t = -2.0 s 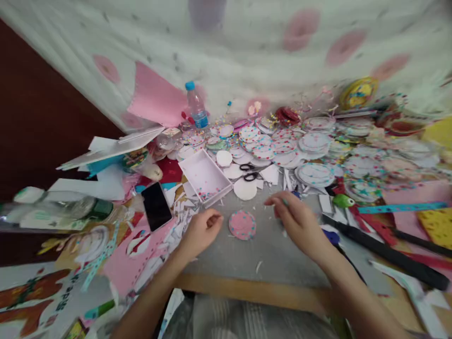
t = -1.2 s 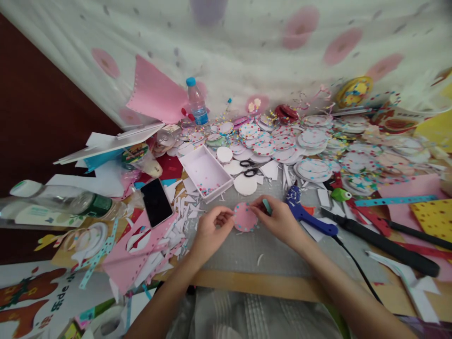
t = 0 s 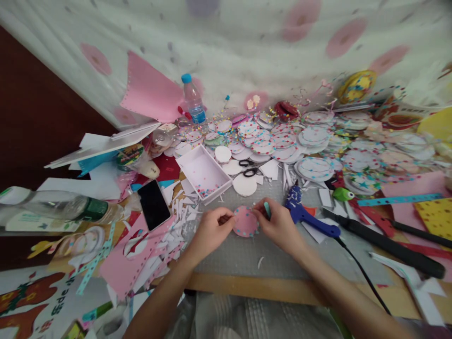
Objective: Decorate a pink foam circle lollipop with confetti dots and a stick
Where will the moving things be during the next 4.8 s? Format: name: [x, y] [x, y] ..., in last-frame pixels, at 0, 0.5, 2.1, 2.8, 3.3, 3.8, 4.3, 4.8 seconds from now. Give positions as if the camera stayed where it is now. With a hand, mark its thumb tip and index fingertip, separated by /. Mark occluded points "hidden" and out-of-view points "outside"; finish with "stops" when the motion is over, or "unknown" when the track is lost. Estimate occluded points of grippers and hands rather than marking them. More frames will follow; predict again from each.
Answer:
teal tweezers: [267, 209] [268, 211] [336, 226] [233, 181] [213, 187] [222, 169] [250, 174] [293, 193]
left hand: [237, 217]/[239, 223] [238, 215]/[238, 221] [212, 204]/[212, 192] [209, 207]/[218, 202] [208, 207]/[217, 201] [206, 204]/[215, 198] [218, 194]/[216, 184] [227, 196]/[231, 198]
right hand: [255, 211]/[256, 213] [255, 212]/[255, 215] [356, 200]/[329, 221] [230, 183]/[230, 182] [212, 186]/[210, 190] [216, 168]/[222, 167] [245, 170]/[249, 171] [295, 186]/[296, 188]

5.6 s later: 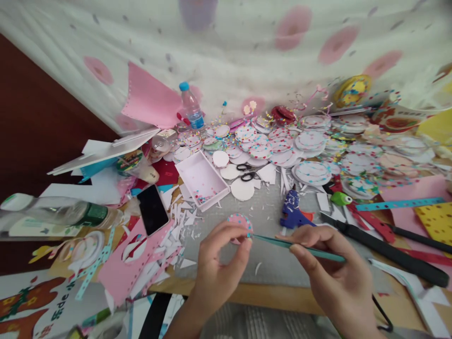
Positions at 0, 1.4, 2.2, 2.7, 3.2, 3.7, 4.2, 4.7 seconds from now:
teal tweezers: [297, 248] [240, 253] [228, 260] [247, 240] [250, 241] [250, 241] [244, 267] [259, 258]
blue hot glue gun: [297, 217] [297, 217] [346, 227] [333, 256] [331, 256] [329, 255] [308, 224] [307, 225]
left hand: [246, 239]/[253, 238] [235, 232]/[242, 252] [235, 231]/[240, 251] [251, 237]/[257, 259] [253, 241]/[257, 265] [254, 241]/[256, 265] [249, 237]/[257, 263] [259, 223]/[270, 242]
right hand: [292, 244]/[304, 248] [286, 251]/[270, 237] [357, 241]/[327, 230] [328, 262]/[319, 271] [327, 268]/[311, 266] [322, 265]/[308, 273] [304, 231]/[309, 221] [265, 257]/[254, 261]

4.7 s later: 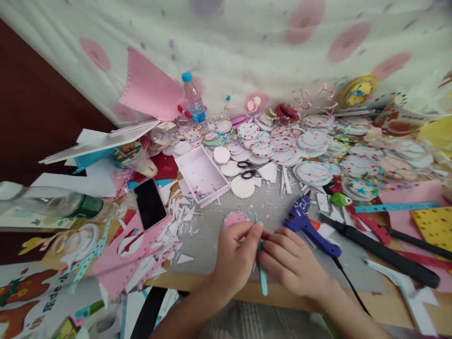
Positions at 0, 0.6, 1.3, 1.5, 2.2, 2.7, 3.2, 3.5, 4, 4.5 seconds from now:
teal tweezers: [260, 256] [274, 206] [262, 213] [261, 213] [262, 213] [264, 213] [264, 213] [267, 214] [305, 210] [266, 183]
left hand: [261, 222]/[272, 241] [228, 218]/[240, 202] [233, 210]/[235, 212] [232, 210]/[235, 210] [232, 210]/[236, 211] [232, 210]/[236, 211] [232, 210]/[236, 211] [232, 210]/[235, 211] [220, 218]/[230, 209] [201, 207]/[208, 203]
right hand: [266, 255]/[255, 259] [270, 201]/[279, 205] [255, 209]/[261, 211] [254, 210]/[260, 212] [255, 209]/[262, 212] [257, 210]/[264, 213] [257, 211]/[263, 213] [260, 211]/[267, 214] [294, 206]/[294, 199] [259, 188]/[263, 181]

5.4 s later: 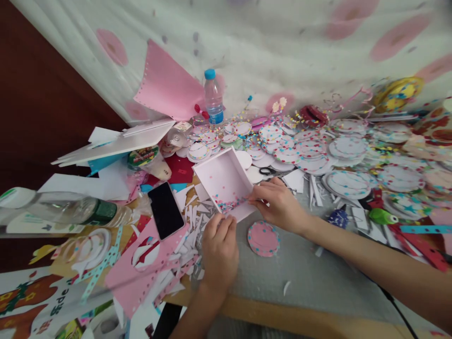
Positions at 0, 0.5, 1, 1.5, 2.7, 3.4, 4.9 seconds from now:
teal tweezers: [249, 200] [251, 198] [249, 198] [251, 198] [258, 198] [269, 192] [229, 199]
right hand: [254, 198]/[252, 204] [259, 196]/[258, 201] [256, 195]/[256, 205] [261, 195]/[258, 204] [260, 199]/[261, 203] [264, 191]/[270, 193] [235, 198]/[231, 205]

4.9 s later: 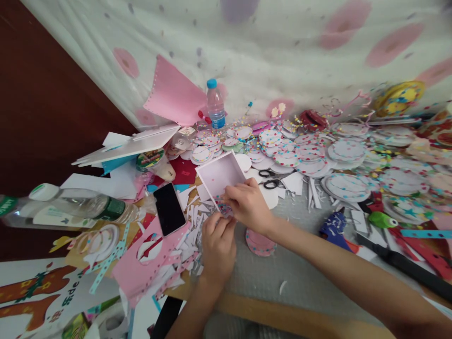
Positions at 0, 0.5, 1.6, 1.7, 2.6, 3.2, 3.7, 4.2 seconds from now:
teal tweezers: [227, 199] [261, 197] [233, 197] [234, 196] [306, 244] [317, 256] [327, 261] [300, 277]
left hand: [230, 227]/[240, 219] [228, 220]/[237, 214] [229, 226]/[238, 219] [229, 226]/[237, 219] [270, 246]/[273, 234] [275, 250]/[284, 257] [284, 254]/[292, 262] [296, 264]/[308, 289]
right hand: [232, 198]/[229, 204] [262, 196]/[265, 201] [237, 195]/[233, 199] [236, 194]/[235, 198] [308, 242]/[319, 245] [317, 254]/[327, 258] [324, 259]/[337, 264] [313, 292]/[311, 300]

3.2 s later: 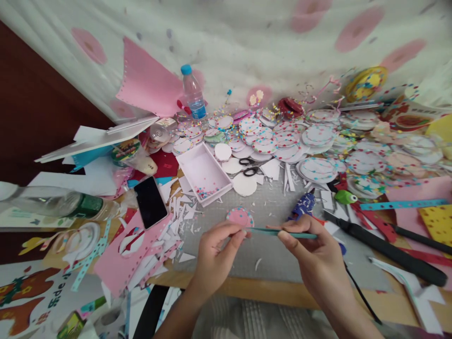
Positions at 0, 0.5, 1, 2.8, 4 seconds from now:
teal tweezers: [281, 233] [290, 237] [265, 253] [237, 283] [238, 285]
blue hot glue gun: [309, 215] [309, 215] [309, 215] [319, 268] [318, 258]
left hand: [243, 231]/[252, 236] [252, 234]/[259, 241] [260, 241]/[271, 262] [244, 256]/[237, 282] [245, 260]/[239, 288]
right hand: [280, 231]/[290, 234] [287, 235]/[298, 239] [277, 265]/[273, 271] [293, 264]/[299, 279] [295, 260]/[300, 264]

